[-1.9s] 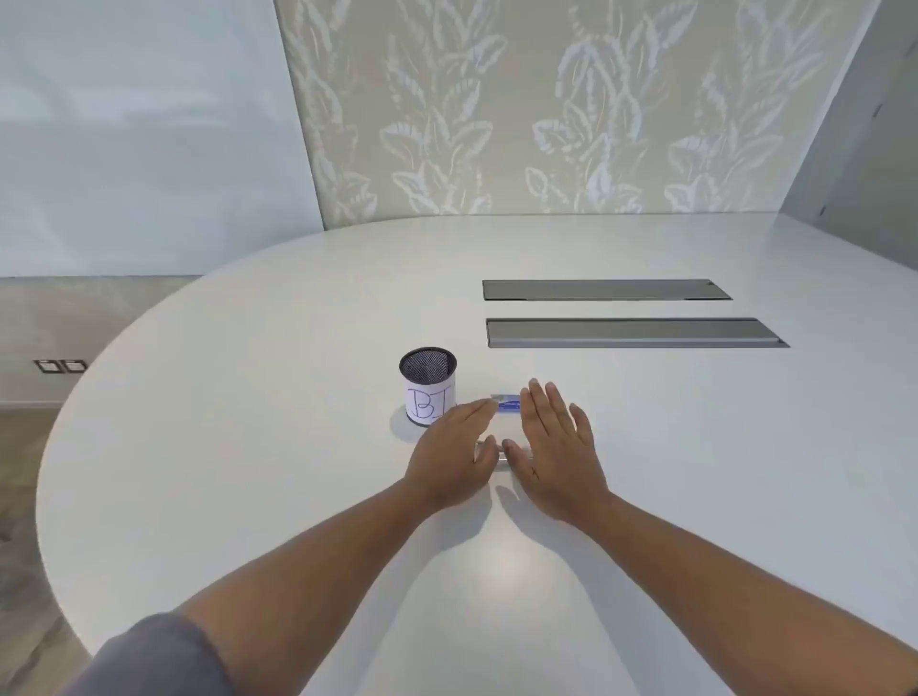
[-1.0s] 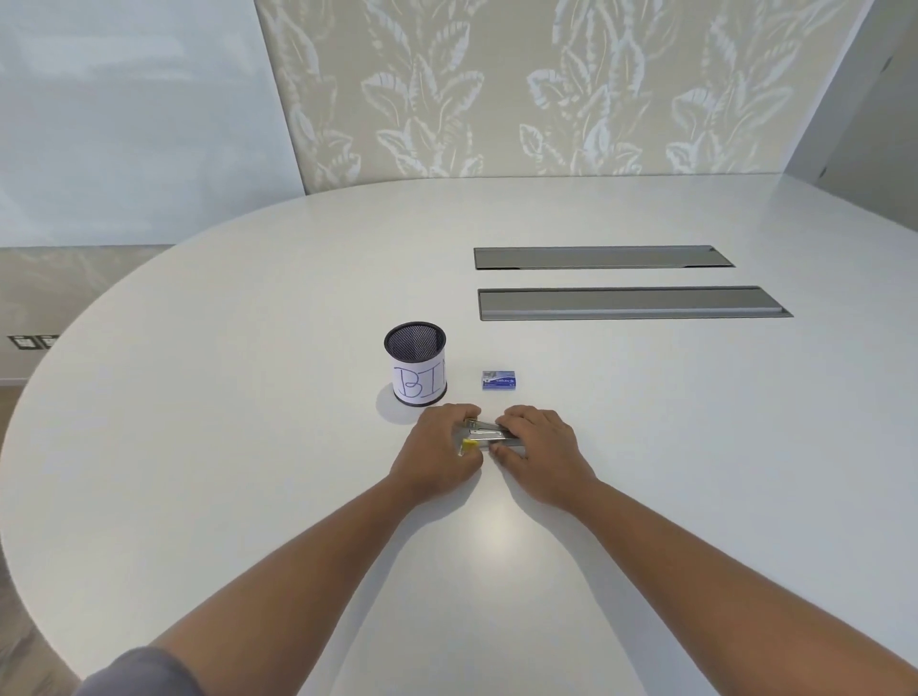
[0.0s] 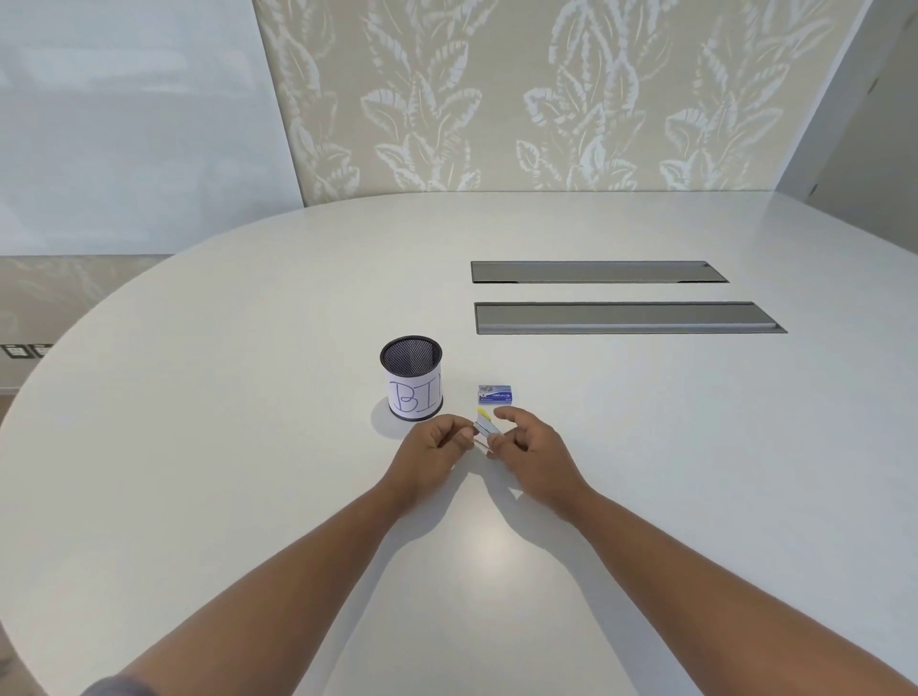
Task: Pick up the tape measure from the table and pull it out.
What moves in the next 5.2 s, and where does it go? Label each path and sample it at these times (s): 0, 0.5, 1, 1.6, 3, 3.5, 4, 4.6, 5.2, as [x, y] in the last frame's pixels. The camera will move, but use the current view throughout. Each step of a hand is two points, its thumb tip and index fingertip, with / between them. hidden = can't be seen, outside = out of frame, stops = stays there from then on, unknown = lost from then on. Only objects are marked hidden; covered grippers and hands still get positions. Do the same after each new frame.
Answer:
silver stapler with yellow tips: [492, 435] [494, 453] [495, 449] [494, 451] stops
left hand: [469, 432]/[477, 439] [467, 426]/[479, 430] [482, 422]/[493, 423] [477, 409]/[484, 433] [466, 436]/[455, 464] [464, 439]/[469, 465] stops
right hand: [491, 434]/[492, 413] [487, 434]/[481, 413] [485, 437]/[489, 413] [487, 434]/[491, 418] [470, 452]/[479, 423] [462, 452]/[476, 431] [463, 453]/[477, 449] [463, 455]/[475, 427] [462, 455]/[475, 431]

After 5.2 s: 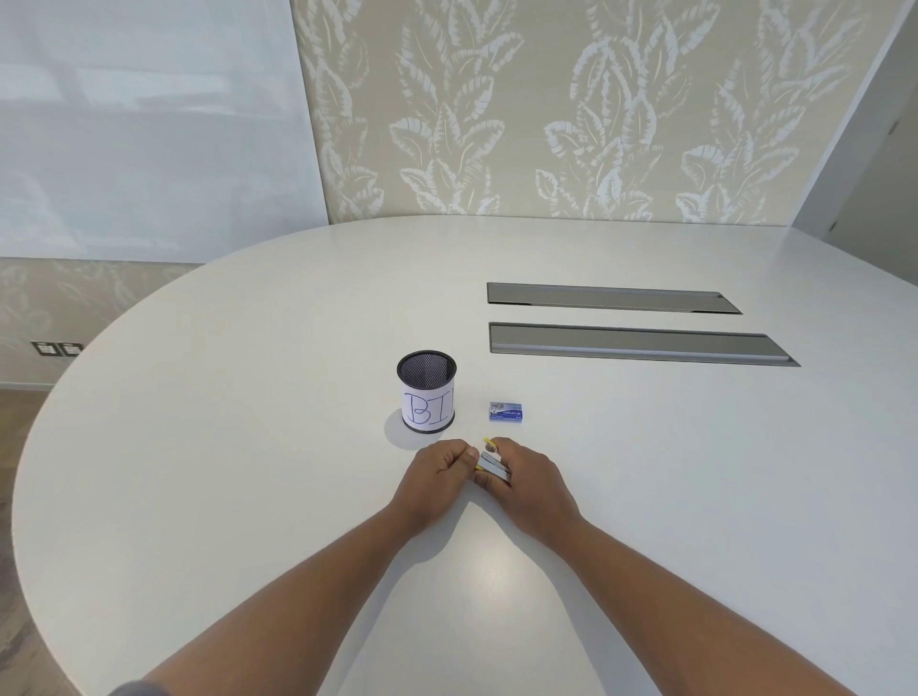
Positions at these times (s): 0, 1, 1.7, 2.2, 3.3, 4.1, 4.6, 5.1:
left hand: [471, 450]/[471, 476] [469, 449]/[470, 476] [468, 448]/[469, 475] [469, 447]/[466, 475] [457, 435]/[475, 433] [468, 446]/[486, 439] stops
right hand: [471, 468]/[485, 445] [472, 465]/[485, 445] [471, 464]/[489, 438] [473, 463]/[487, 439] [478, 461]/[503, 471] stops

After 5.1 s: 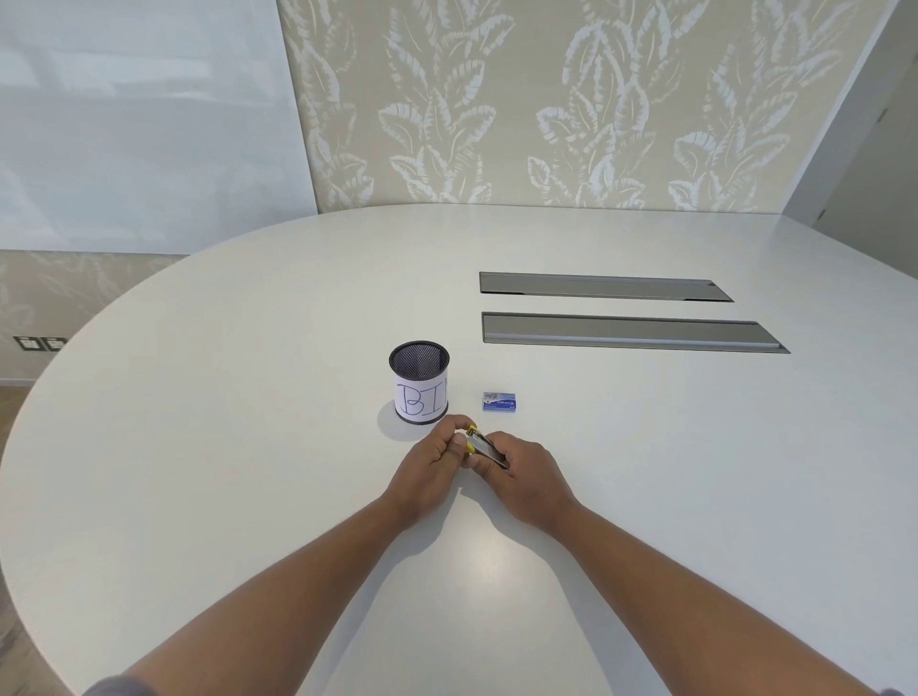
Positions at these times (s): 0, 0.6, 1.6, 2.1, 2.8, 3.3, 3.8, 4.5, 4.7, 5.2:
left hand: [461, 436]/[478, 432] [460, 438]/[477, 434] [467, 421]/[471, 456] [483, 428]/[480, 463] [488, 432]/[476, 459] [491, 432]/[472, 455] [484, 432]/[471, 460] [454, 429]/[470, 436] [458, 429]/[474, 437] [463, 430]/[473, 426]
right hand: [471, 453]/[496, 464] [471, 454]/[490, 461] [485, 439]/[492, 444] [493, 450]/[508, 457] [484, 456]/[510, 466] [484, 448]/[504, 462] [492, 443]/[514, 456] [496, 462]/[512, 467] [497, 464]/[512, 465] [507, 478]/[509, 477]

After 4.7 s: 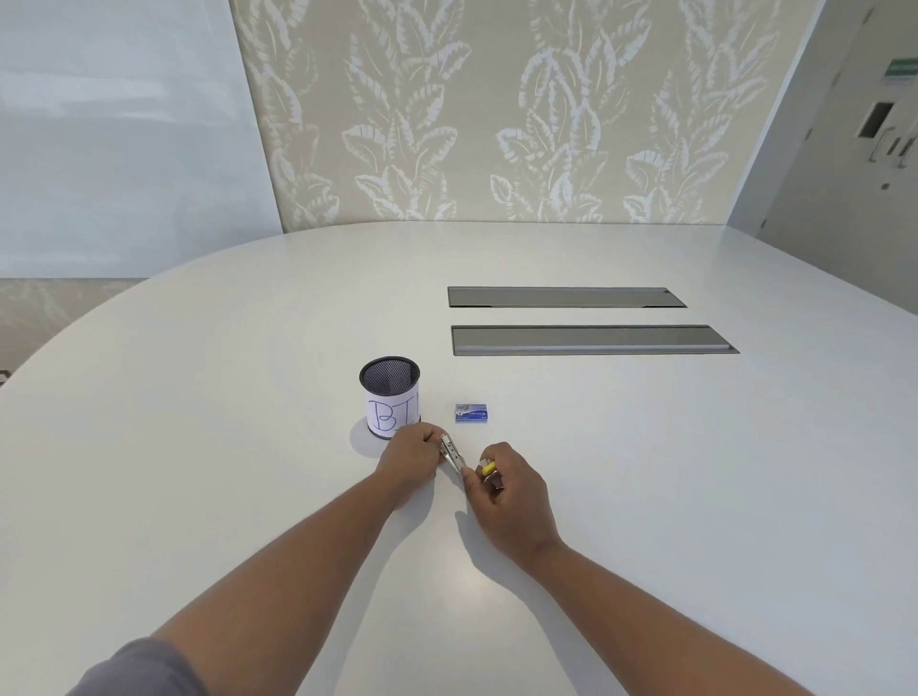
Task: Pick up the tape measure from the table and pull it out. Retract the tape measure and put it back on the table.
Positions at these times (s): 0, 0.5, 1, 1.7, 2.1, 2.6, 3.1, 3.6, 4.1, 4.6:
silver stapler with yellow tips: [463, 469] [469, 476] [478, 492] [468, 510] stops
left hand: [432, 442]/[448, 449] [436, 443]/[447, 438] [445, 446]/[457, 440] [460, 454]/[469, 446] [469, 452]/[467, 449] [470, 455]/[468, 453] [457, 461]/[473, 456] [459, 461]/[469, 450] [459, 458]/[470, 450] [460, 445]/[467, 450]
right hand: [470, 473]/[485, 473] [480, 487]/[483, 486] [487, 511]/[480, 484] [462, 486]/[465, 460] [467, 485]/[465, 468] [470, 488]/[470, 484] [459, 492]/[458, 455] [458, 495]/[467, 470] [462, 497]/[471, 467] [458, 494]/[475, 488]

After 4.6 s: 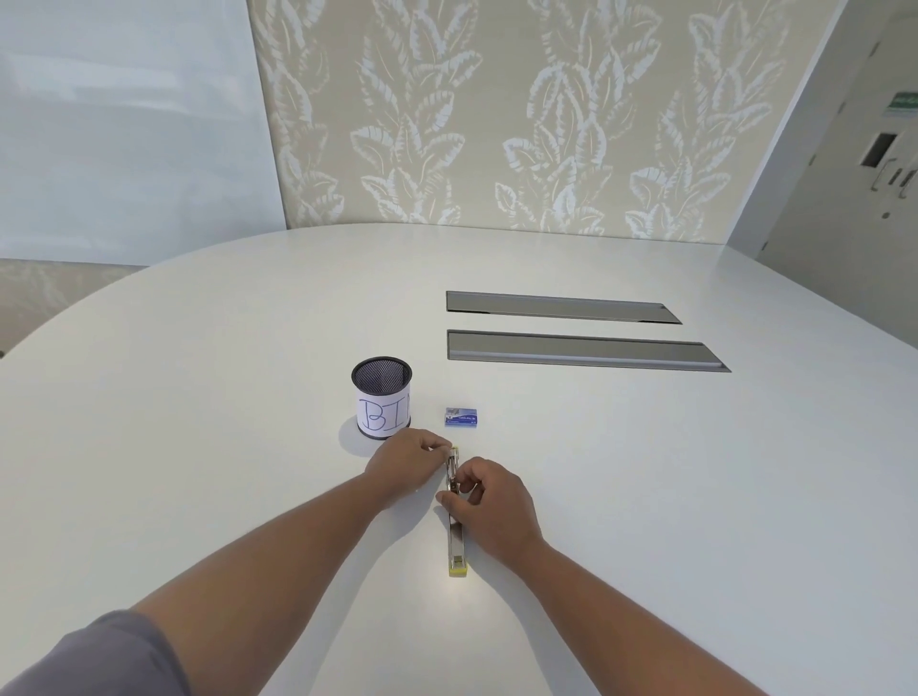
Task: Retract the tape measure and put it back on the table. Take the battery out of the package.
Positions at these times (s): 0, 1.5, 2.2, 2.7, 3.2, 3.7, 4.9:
left hand: [448, 449]/[454, 454] [449, 467]/[450, 453] [446, 479]/[453, 474] [449, 478]/[451, 472] [441, 467]/[444, 461] [412, 381]/[429, 379] [439, 425]/[451, 421]
right hand: [442, 497]/[460, 492] [445, 495]/[462, 481] [447, 494]/[467, 484] [447, 495]/[465, 484] [445, 488]/[463, 480] [451, 487]/[459, 485] [483, 463]/[479, 456]

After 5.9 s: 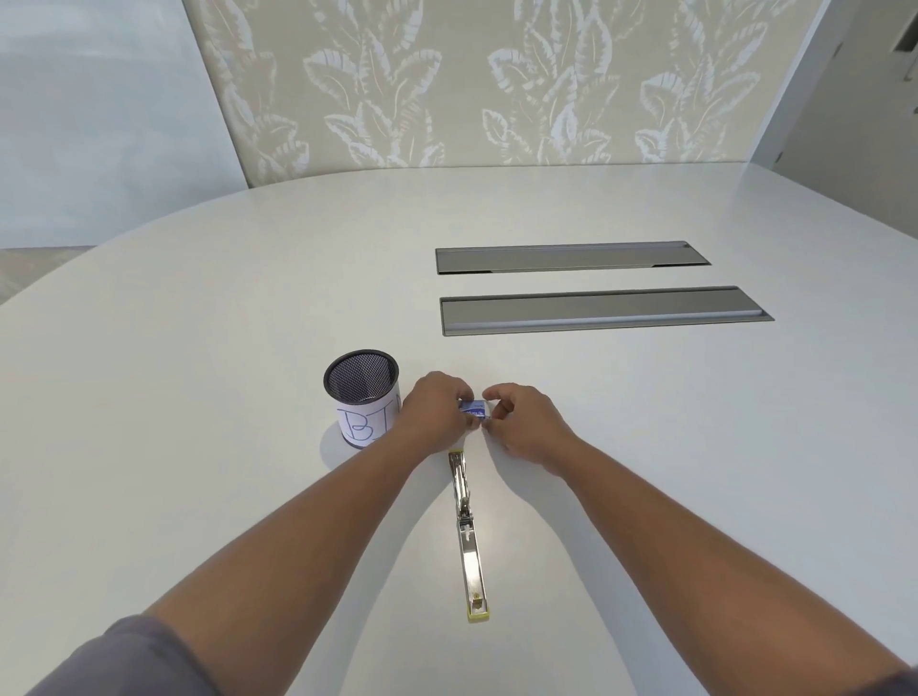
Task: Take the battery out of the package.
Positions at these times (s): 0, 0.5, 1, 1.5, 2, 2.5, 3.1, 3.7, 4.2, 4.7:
right hand: [490, 419]/[483, 395] [494, 417]/[490, 409] [504, 412]/[493, 409] [501, 406]/[491, 409] [495, 407]/[495, 407] [489, 434]/[487, 427] [502, 420]/[498, 397] [501, 420]/[491, 419] [493, 419]/[481, 419] [486, 418]/[494, 402]

